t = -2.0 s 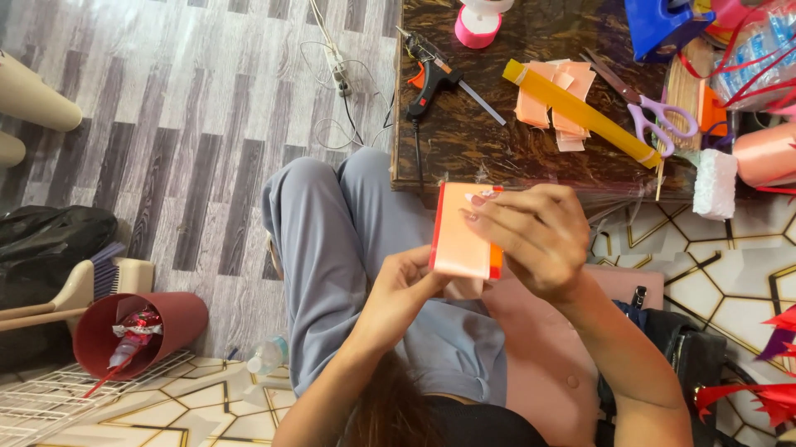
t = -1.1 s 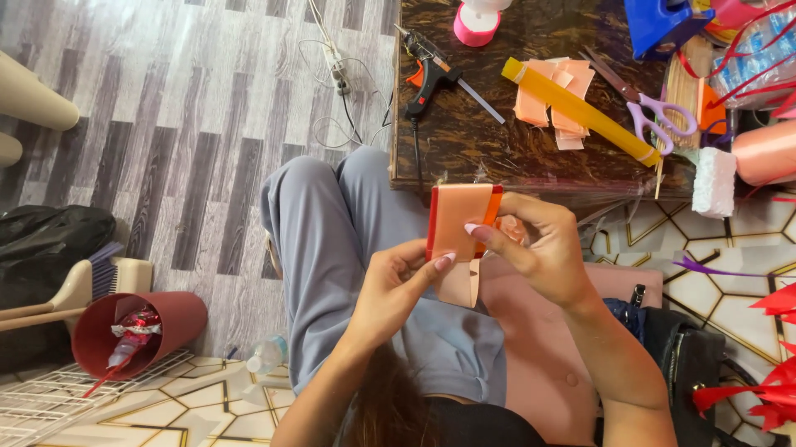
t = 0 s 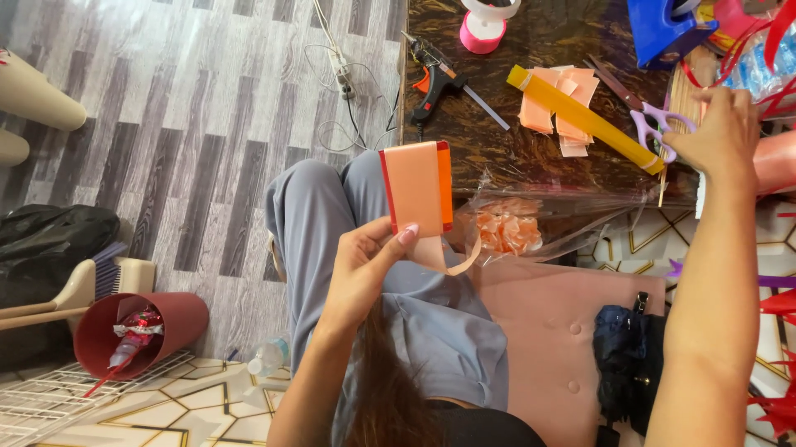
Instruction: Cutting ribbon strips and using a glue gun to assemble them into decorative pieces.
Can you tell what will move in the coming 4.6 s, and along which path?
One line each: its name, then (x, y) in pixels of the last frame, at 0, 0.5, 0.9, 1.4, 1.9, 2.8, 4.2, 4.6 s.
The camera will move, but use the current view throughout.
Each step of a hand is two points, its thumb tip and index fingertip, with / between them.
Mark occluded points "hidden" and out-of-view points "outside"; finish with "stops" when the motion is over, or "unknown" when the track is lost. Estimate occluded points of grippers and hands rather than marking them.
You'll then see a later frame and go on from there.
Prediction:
orange-red card wrapped in peach ribbon: (417, 190) (397, 164) (398, 153) (420, 151) (441, 159) (445, 170) (462, 176) (355, 151)
lilac-handled scissors: (642, 109) (638, 107) (649, 95) (629, 181) (542, 212) (542, 214) (538, 235) (528, 254)
left hand: (413, 228)/(432, 224) (395, 202)/(414, 198) (396, 193)/(413, 186) (411, 191)/(423, 199) (425, 200)/(442, 198) (432, 214)/(451, 221) (447, 219)/(470, 216) (368, 200)/(384, 183)
right hand: (661, 136)/(687, 104) (652, 140)/(670, 127) (676, 122)/(696, 109) (659, 220)/(659, 195) (600, 235)/(589, 216) (596, 225)/(583, 216) (587, 245)/(572, 235) (533, 289)/(531, 264)

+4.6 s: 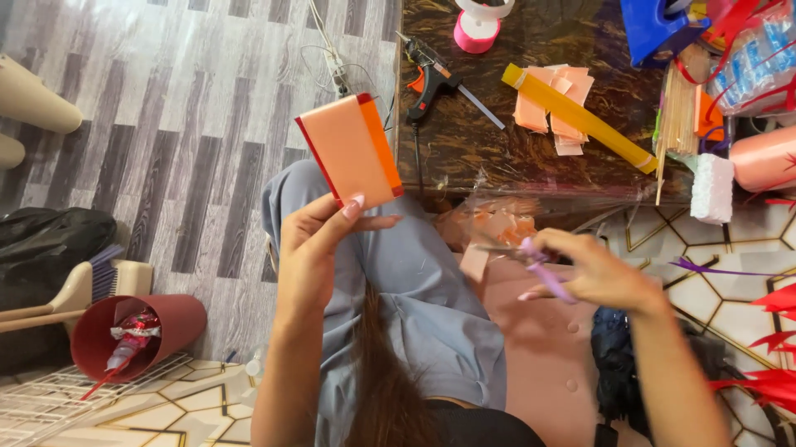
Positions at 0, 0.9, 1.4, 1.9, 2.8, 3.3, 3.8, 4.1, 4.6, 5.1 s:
orange-red card wrapped in peach ribbon: (350, 153) (446, 243) (452, 297) (380, 207) (355, 187) (341, 194) (341, 195) (375, 197) (426, 225) (420, 225)
lilac-handled scissors: (522, 256) (568, 179) (552, 231) (517, 221) (424, 314) (419, 313) (429, 320) (438, 311) (468, 275) (480, 286)
left hand: (362, 202)/(379, 184) (393, 260)/(448, 254) (432, 282)/(472, 292) (355, 219)/(389, 207) (343, 205)/(377, 188) (333, 211)/(357, 200) (335, 211)/(365, 206) (360, 212)/(396, 208) (401, 231)/(432, 214) (393, 228)/(429, 224)
right hand: (530, 288)/(527, 264) (457, 246)/(485, 213) (482, 276)/(476, 252) (495, 268)/(469, 251) (418, 380)/(427, 338) (412, 384)/(427, 327) (442, 387)/(440, 357) (461, 372)/(443, 352) (513, 339)/(436, 328) (536, 349)/(476, 356)

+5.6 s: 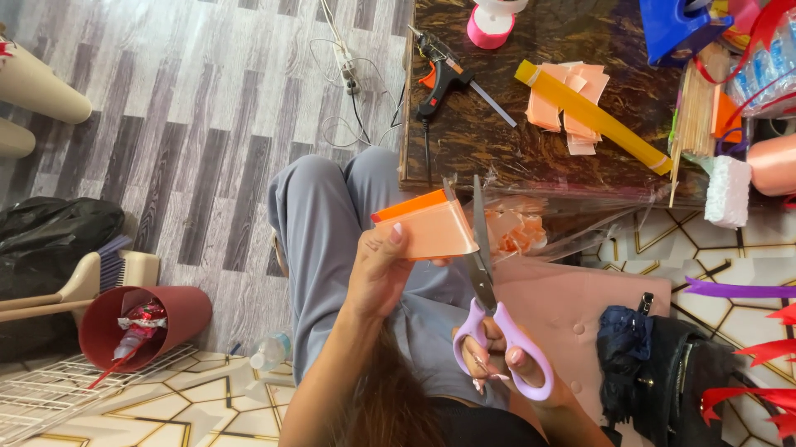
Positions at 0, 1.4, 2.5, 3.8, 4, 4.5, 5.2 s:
orange-red card wrapped in peach ribbon: (424, 226) (418, 236) (429, 245) (455, 242) (452, 245) (473, 295) (495, 304)
lilac-handled scissors: (485, 296) (480, 305) (485, 298) (502, 205) (522, 201) (545, 191) (512, 188)
left hand: (400, 229)/(434, 237) (399, 236)/(427, 270) (410, 244)/(434, 277) (444, 245)/(433, 257) (443, 250)/(441, 252) (443, 283)/(530, 325) (470, 311)/(498, 315)
right hand: (517, 353)/(485, 363) (506, 363)/(482, 364) (517, 352)/(483, 360) (467, 260)/(486, 243) (467, 258)/(489, 244) (487, 280)/(496, 247) (505, 245)/(478, 259)

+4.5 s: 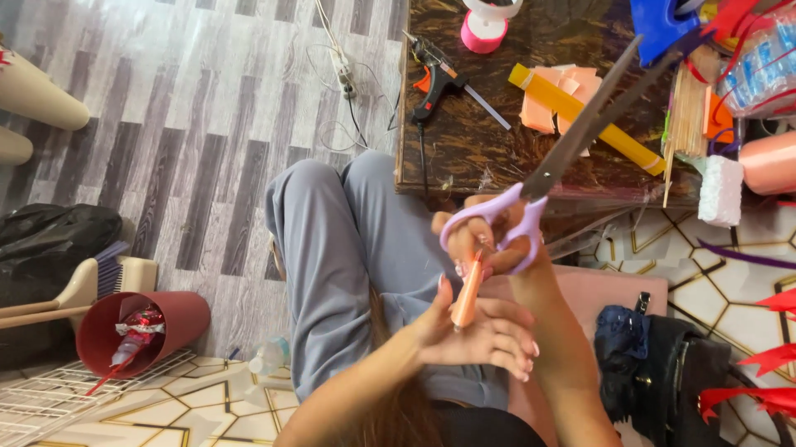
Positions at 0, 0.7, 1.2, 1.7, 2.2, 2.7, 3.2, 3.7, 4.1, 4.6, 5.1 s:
orange-red card wrapped in peach ribbon: (469, 292) (491, 301) (391, 193) (380, 194) (384, 202) (375, 203) (422, 213) (440, 220) (433, 222) (427, 222) (426, 223)
lilac-handled scissors: (537, 186) (504, 184) (530, 248) (455, 312) (449, 310) (454, 323) (472, 303) (494, 277) (495, 286) (492, 293) (490, 295)
left hand: (439, 281)/(526, 321) (466, 308)/(494, 312) (393, 219)/(411, 210) (390, 223)/(403, 211) (398, 228)/(405, 217) (389, 231)/(396, 218) (405, 227)/(428, 204) (426, 237)/(454, 259) (417, 235)/(439, 262) (413, 235)/(433, 265) (412, 233)/(430, 265)
right hand: (481, 275)/(490, 243) (499, 241)/(473, 255) (520, 317)/(494, 278) (439, 366)/(461, 318) (435, 376)/(462, 315) (440, 393)/(463, 322) (510, 370)/(461, 343) (533, 341)/(473, 340) (545, 351)/(487, 356) (531, 357)/(490, 363) (528, 355)/(487, 365)

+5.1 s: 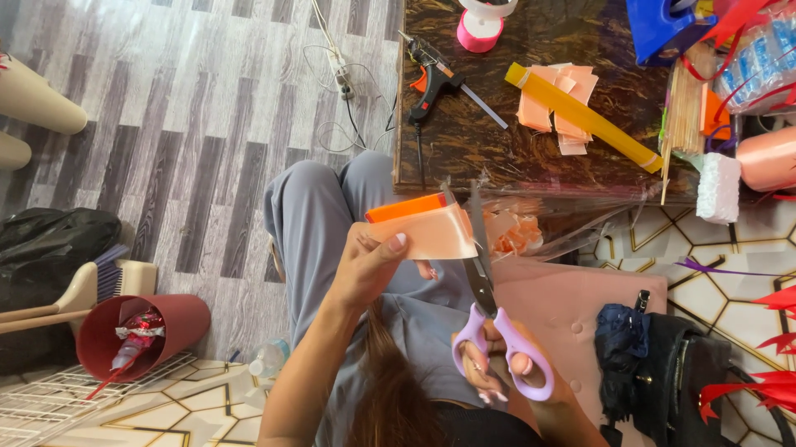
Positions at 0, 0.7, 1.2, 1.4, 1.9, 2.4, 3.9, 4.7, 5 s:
orange-red card wrapped in peach ribbon: (420, 228) (425, 239) (431, 246) (434, 251) (399, 232) (356, 228) (418, 217) (388, 215) (399, 215)
lilac-handled scissors: (485, 300) (484, 300) (486, 296) (491, 296) (558, 198) (658, 143) (578, 89) stops
left hand: (407, 239)/(425, 270) (413, 250)/(427, 276) (422, 254)/(436, 280) (423, 256)/(437, 282) (385, 245)/(404, 260) (347, 242)/(363, 246) (407, 234)/(428, 234) (373, 230)/(396, 227) (382, 229)/(407, 226)
right hand: (523, 360)/(483, 369) (511, 341)/(485, 365) (512, 333)/(481, 358) (499, 346)/(493, 355) (565, 238)/(571, 224) (667, 180)/(679, 167) (480, 177)/(475, 151) (443, 130)/(423, 103) (440, 134)/(424, 100)

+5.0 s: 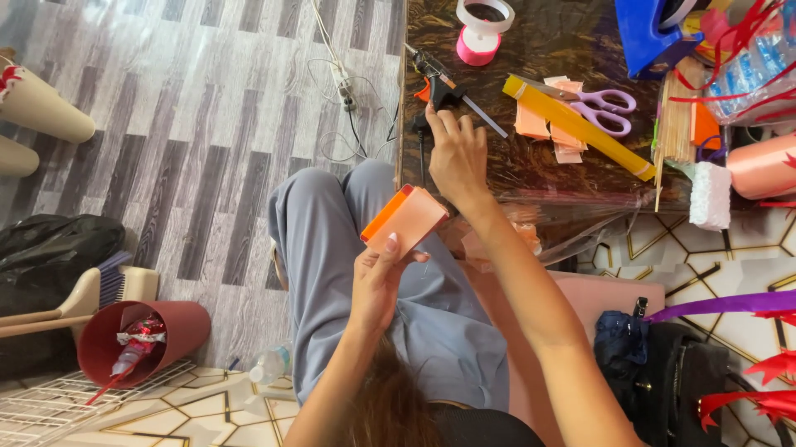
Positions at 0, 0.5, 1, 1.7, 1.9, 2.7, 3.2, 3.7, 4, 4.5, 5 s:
orange-red card wrapped in peach ribbon: (404, 221) (397, 222) (384, 222) (367, 225) (364, 223) (358, 223) stops
black glue gun with orange trigger: (439, 89) (439, 89) (436, 89) (465, 132) (507, 184) (516, 206) (517, 208) (516, 206) (516, 207) (496, 205) (502, 208)
left hand: (388, 235)/(412, 232) (382, 236)/(404, 234) (370, 238)/(390, 237) (354, 241)/(373, 236) (352, 239)/(371, 235) (344, 240)/(363, 233) (343, 239)/(362, 231) (342, 240)/(360, 230) (341, 240)/(360, 230) (340, 239)/(359, 229) (345, 239)/(364, 238)
right hand: (443, 144)/(428, 112) (441, 142)/(426, 109) (434, 109)/(449, 114) (462, 166)/(466, 147) (490, 216)/(494, 206) (502, 227)/(502, 236) (491, 224)/(507, 226) (505, 228)/(505, 238) (494, 224)/(510, 231) (480, 217)/(500, 229) (488, 222)/(504, 225)

